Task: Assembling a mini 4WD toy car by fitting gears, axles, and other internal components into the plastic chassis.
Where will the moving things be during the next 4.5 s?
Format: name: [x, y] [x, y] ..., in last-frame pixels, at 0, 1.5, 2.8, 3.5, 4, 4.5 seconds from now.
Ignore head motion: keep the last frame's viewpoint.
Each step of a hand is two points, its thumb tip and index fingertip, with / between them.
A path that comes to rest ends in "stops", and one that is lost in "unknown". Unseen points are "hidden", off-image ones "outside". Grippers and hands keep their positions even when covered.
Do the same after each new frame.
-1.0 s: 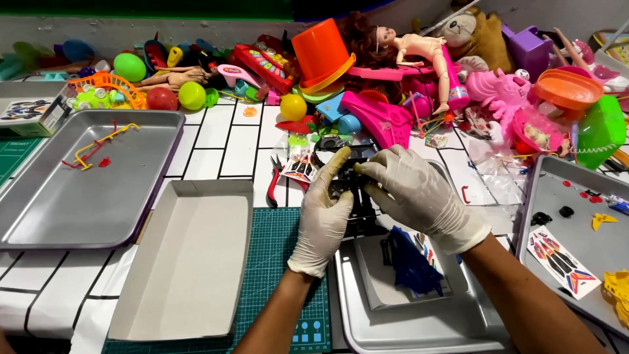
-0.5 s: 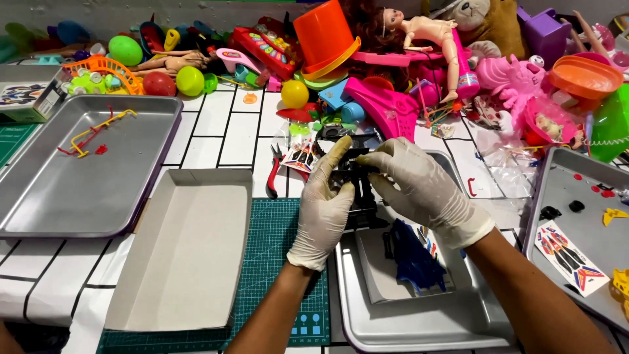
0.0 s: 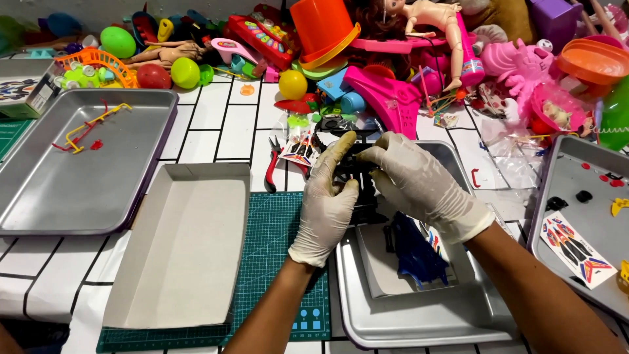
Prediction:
black plastic car chassis: [358, 181] [342, 182] [360, 197] [363, 199] [362, 200] [343, 193]
small silver motor: hidden [392, 190] [361, 164] [361, 166] [360, 167] hidden
left hand: [355, 183]/[352, 133] [332, 175]/[331, 133] [354, 181]/[351, 139] [357, 179]/[357, 138] [357, 167]/[352, 142] [333, 171]/[330, 140]
right hand: [372, 173]/[363, 161] [404, 195]/[387, 174] [368, 172]/[365, 153] [366, 173]/[365, 155] [362, 174]/[363, 157] [384, 150]/[386, 122]

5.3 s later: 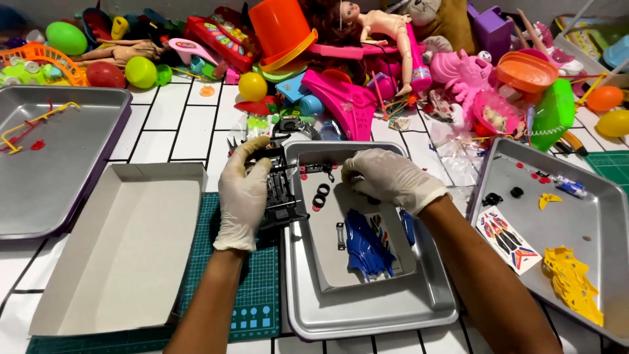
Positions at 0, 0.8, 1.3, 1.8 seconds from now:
black plastic car chassis: [278, 189] [295, 195] [288, 183] [287, 181]
blue car body shell: [368, 245] [360, 236] [405, 188] [358, 241]
left hand: [273, 168]/[271, 140] [279, 161]/[277, 142] [259, 153]/[258, 136] [261, 153]/[259, 135]
right hand: [357, 187]/[345, 177] [367, 275]/[365, 202] [407, 229]/[405, 159] [408, 238]/[399, 226]

